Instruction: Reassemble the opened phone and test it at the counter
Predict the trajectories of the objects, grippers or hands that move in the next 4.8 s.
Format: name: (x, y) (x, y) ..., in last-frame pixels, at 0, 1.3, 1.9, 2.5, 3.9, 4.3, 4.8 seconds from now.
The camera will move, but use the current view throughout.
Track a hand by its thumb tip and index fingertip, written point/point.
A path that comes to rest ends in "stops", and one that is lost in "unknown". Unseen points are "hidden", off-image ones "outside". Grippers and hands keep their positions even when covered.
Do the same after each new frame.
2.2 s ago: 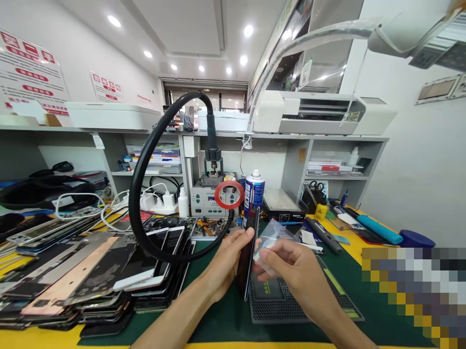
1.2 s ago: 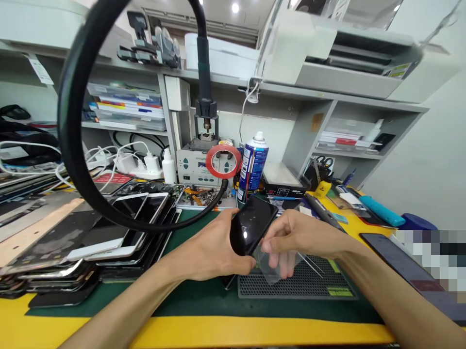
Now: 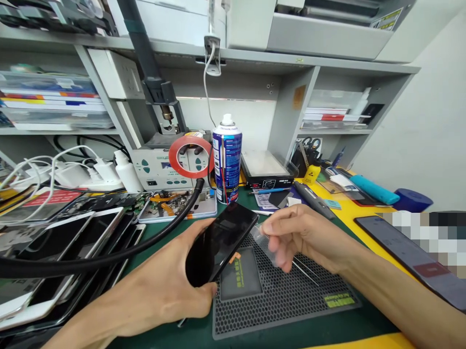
black phone screen panel with copper backing: (221, 243) (222, 242) (223, 240) (223, 241) (223, 239) (218, 219) (232, 234)
dark metal phone frame: (226, 249) (226, 248) (227, 245) (227, 246) (227, 245) (223, 222) (236, 235)
thin clear plastic pry sheet: (269, 246) (269, 246) (269, 248) (267, 253) (259, 262) (264, 209) (280, 202)
left hand: (217, 283)/(226, 220) (214, 283)/(218, 217) (224, 280)/(228, 216) (223, 280)/(230, 215) (224, 279)/(238, 223) (234, 247)/(211, 201) (218, 199)/(225, 198)
right hand: (261, 229)/(267, 238) (259, 228)/(267, 238) (253, 228)/(264, 240) (250, 237)/(259, 247) (240, 246)/(251, 264) (254, 217)/(244, 220) (254, 221)/(257, 235)

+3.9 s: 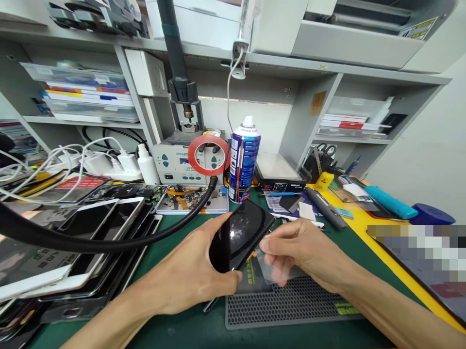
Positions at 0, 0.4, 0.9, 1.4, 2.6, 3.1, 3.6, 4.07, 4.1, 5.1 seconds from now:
black phone screen panel with copper backing: (240, 236) (235, 216) (252, 231) (263, 242) (260, 248) (261, 250) (257, 249) stops
dark metal phone frame: (245, 241) (239, 219) (256, 233) (269, 242) (266, 248) (266, 250) (263, 249) stops
thin clear plastic pry sheet: (274, 261) (281, 210) (300, 205) (309, 207) (301, 216) (300, 206) (297, 218) (297, 220) (297, 220) (289, 206)
left hand: (242, 272)/(254, 221) (250, 244)/(228, 199) (242, 196)/(245, 197) (264, 176)/(256, 178) (272, 186)/(264, 178) (271, 189)/(261, 178) (267, 186)/(259, 174) (270, 187)/(259, 173) (270, 187)/(259, 173) (261, 184)/(251, 171)
right hand: (256, 243)/(266, 262) (271, 217)/(260, 219) (274, 220)/(275, 234) (282, 224)/(282, 239) (276, 234)/(275, 246) (271, 222)/(269, 235) (271, 238)/(272, 251) (277, 242)/(274, 254) (278, 243)/(274, 255) (268, 230)/(270, 242)

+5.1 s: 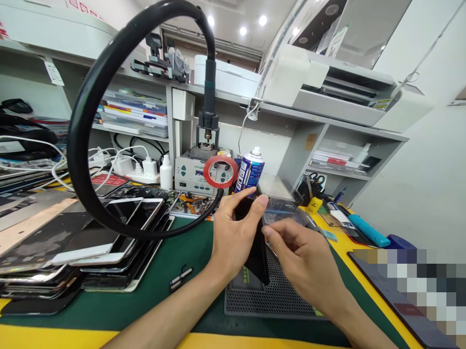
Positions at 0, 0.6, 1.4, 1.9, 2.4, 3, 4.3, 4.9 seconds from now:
thin clear plastic pry sheet: (282, 216) (277, 228) (277, 225) (283, 224) (285, 226) (279, 248) (277, 254) (278, 267)
left hand: (264, 198)/(257, 188) (259, 194)/(253, 186) (253, 200)/(253, 186) (267, 253)/(255, 184) unknown
right hand: (266, 231)/(267, 241) (266, 244)/(265, 256) (264, 241)/(268, 258) (265, 238)/(269, 256) (267, 239)/(271, 256) (266, 255)/(277, 269) (272, 247)/(270, 263) (284, 232)/(293, 246)

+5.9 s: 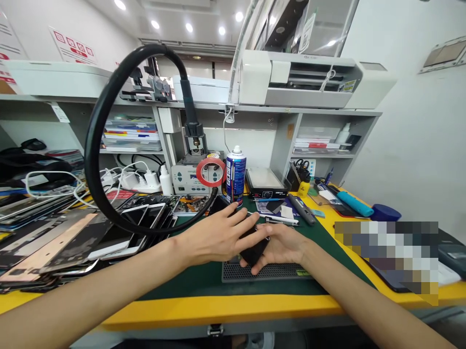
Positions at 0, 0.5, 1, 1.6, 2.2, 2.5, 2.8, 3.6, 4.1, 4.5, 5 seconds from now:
black phone screen panel with copper backing: (246, 239) (247, 227) (238, 213) (238, 208) (235, 210) (236, 211) (233, 212) (225, 202) (219, 201) (217, 201) (215, 201)
dark metal phone frame: (248, 241) (250, 229) (242, 213) (242, 207) (241, 210) (241, 209) (244, 209) (257, 200) (266, 197) stops
left hand: (247, 246)/(266, 229) (231, 227)/(255, 204) (252, 218)/(241, 207) (248, 215)/(238, 199) (244, 218)/(239, 200) (243, 216)/(240, 199) (237, 214)/(238, 196) (218, 201)/(232, 197) (206, 195)/(228, 191) (207, 196)/(225, 190) (207, 195)/(221, 188)
right hand: (258, 227)/(243, 239) (260, 224)/(243, 232) (249, 235)/(241, 218) (245, 238)/(241, 211) (243, 247)/(243, 207) (245, 247)/(244, 207) (249, 236)/(246, 206) (263, 217)/(250, 202) (283, 204)/(256, 201) (285, 204)/(255, 204) (286, 205)/(254, 207)

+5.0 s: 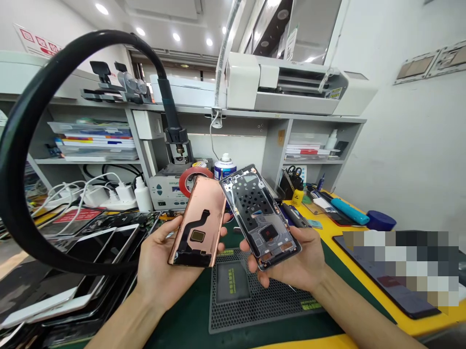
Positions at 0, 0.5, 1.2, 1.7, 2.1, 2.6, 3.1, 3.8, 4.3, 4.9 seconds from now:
black phone screen panel with copper backing: (199, 222) (199, 222) (197, 219) (178, 210) (177, 209) (175, 213) (166, 280) (219, 278) (185, 261) (187, 272)
dark metal phone frame: (259, 217) (256, 216) (253, 219) (259, 223) (256, 221) (263, 213) (248, 217) (269, 201) stops
left hand: (189, 216)/(208, 205) (187, 214)/(208, 204) (182, 212)/(210, 202) (156, 209)/(194, 192) (156, 209)/(193, 193) (158, 215)/(190, 204) (173, 263)/(178, 251) (203, 330)/(220, 247) (184, 254)/(211, 250) (179, 279)/(206, 252)
right hand: (287, 226)/(248, 229) (284, 230)/(249, 229) (280, 242)/(246, 227) (281, 239)/(255, 227) (281, 233)/(250, 227) (287, 221)/(257, 220) (245, 256)/(253, 214) (257, 233)/(277, 209) (257, 230)/(278, 209) (254, 230)/(278, 209)

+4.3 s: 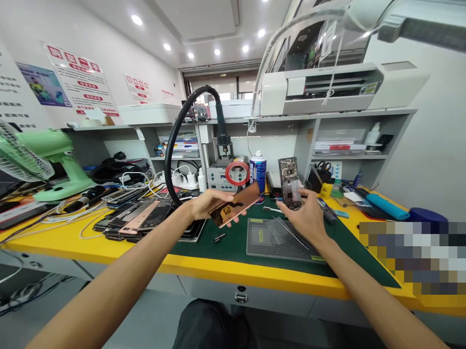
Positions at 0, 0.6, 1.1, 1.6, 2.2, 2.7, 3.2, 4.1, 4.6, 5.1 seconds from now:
black phone screen panel with copper backing: (236, 206) (235, 214) (239, 202) (241, 209) (246, 215) (237, 204) (243, 214) (239, 216) (244, 218) (246, 225)
dark metal phone frame: (290, 183) (290, 184) (291, 183) (292, 183) (292, 182) (287, 186) (281, 190) stops
left hand: (236, 199)/(249, 205) (232, 215)/(245, 208) (232, 191)/(253, 199) (230, 196)/(255, 203) (233, 198)/(262, 212) (233, 193)/(249, 195) (244, 204)/(250, 210) (238, 208)/(243, 210) (240, 215)/(243, 211) (242, 223)/(240, 214)
right hand: (279, 202)/(298, 191) (277, 202)/(298, 191) (279, 201)/(299, 191) (278, 202)/(300, 191) (278, 202)/(298, 190) (306, 190)/(283, 192) (301, 198)/(277, 198) (302, 195)/(277, 198) stops

